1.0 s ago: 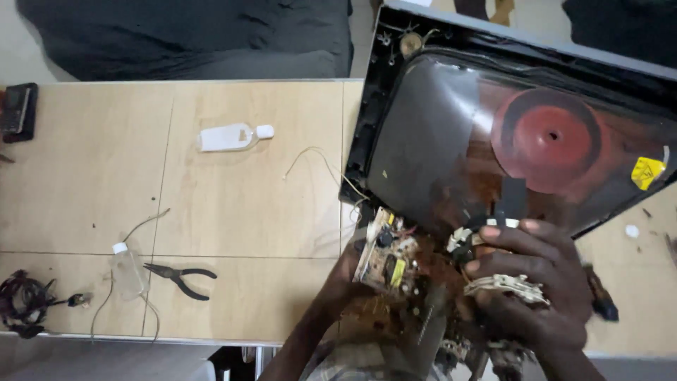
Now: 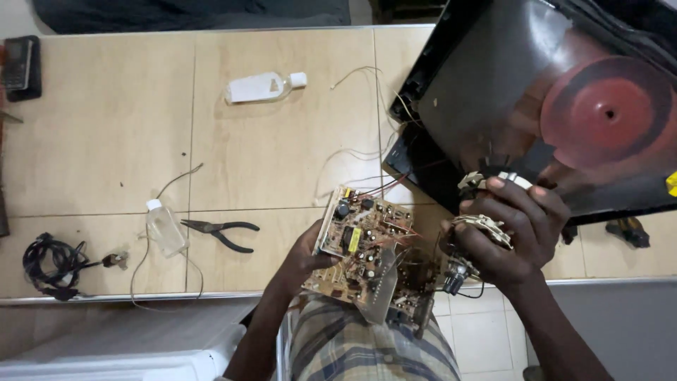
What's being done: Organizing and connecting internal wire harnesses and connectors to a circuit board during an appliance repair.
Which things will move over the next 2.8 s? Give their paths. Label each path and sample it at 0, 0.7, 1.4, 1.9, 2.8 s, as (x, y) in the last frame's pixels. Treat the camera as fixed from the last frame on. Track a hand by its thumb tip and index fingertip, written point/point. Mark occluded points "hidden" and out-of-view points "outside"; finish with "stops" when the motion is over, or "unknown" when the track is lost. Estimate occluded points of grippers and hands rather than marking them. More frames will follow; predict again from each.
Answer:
CRT television with exposed picture tube: (561, 116) (535, 135) (512, 148) (516, 153) (511, 171)
brown circuit board: (372, 259) (347, 225) (355, 210) (356, 211) (359, 221)
left hand: (341, 258)/(342, 214) (321, 217)/(329, 183) (324, 184)/(331, 159) (324, 185)/(327, 162) (321, 257)/(304, 240)
right hand: (461, 219)/(461, 232) (422, 230)/(430, 240) (402, 235)/(406, 245) (401, 246)/(402, 240) (407, 290)/(406, 282)

